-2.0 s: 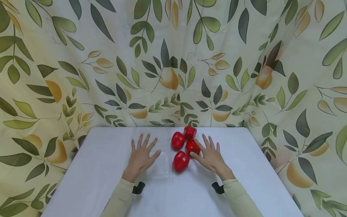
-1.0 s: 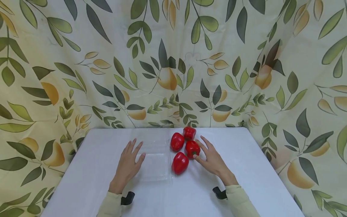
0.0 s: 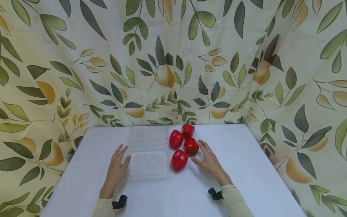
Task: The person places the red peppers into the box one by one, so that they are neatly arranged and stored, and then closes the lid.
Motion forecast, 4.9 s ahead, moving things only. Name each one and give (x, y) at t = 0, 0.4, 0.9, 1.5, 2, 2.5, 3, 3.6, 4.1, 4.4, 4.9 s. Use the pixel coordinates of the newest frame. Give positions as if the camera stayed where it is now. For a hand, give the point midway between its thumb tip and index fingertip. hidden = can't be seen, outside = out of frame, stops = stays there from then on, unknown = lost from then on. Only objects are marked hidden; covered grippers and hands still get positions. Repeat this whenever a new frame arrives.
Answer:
red bell pepper: (191, 146) (191, 146) (191, 146) (191, 146) (191, 146) (192, 147) (194, 144) (194, 142) (190, 142) (188, 141) (182, 142)
left hand: (135, 151) (132, 153) (132, 156) (133, 160) stops
right hand: (199, 150) (199, 150) (197, 149) (196, 148) (197, 148) (198, 148) (200, 145) (199, 143) (196, 143) (193, 142) (187, 142)

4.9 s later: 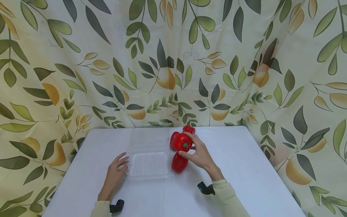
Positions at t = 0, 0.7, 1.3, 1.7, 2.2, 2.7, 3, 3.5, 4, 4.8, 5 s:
red bell pepper: (182, 142) (171, 143) (163, 146) (159, 149) (153, 154) (148, 154) (144, 152) (142, 152) stops
right hand: (188, 143) (178, 144) (171, 146) (167, 149) (161, 152) (156, 153) (153, 150) (150, 150) stops

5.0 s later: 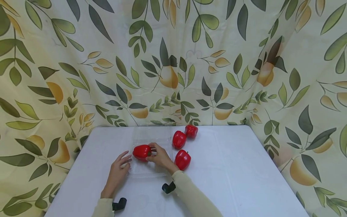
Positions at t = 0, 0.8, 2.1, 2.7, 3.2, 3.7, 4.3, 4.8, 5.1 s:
right hand: (153, 151) (156, 147) (171, 147) (181, 151) (188, 150) (192, 152) stops

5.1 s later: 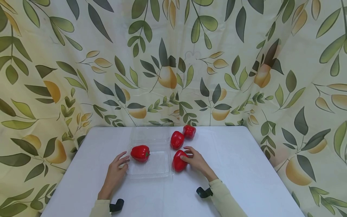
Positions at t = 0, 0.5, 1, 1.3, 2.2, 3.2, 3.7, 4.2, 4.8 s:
red bell pepper: (180, 161) (180, 162) (181, 163) (182, 163) (186, 157) (182, 155) (177, 155) (171, 155) (164, 155)
right hand: (188, 153) (188, 155) (188, 157) (190, 156) (195, 151) (192, 150) (188, 150) (182, 150) (175, 151)

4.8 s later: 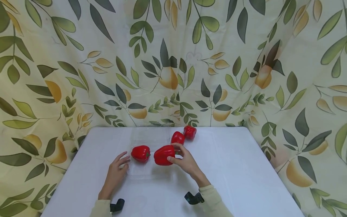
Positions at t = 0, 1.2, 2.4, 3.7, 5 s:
right hand: (176, 152) (174, 152) (170, 150) stops

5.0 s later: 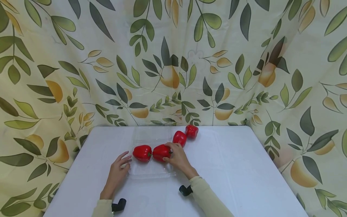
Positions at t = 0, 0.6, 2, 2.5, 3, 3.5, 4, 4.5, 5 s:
right hand: (170, 152) (170, 152) (174, 146) (179, 145) (186, 143) (194, 140) (201, 137) (204, 135) (200, 132)

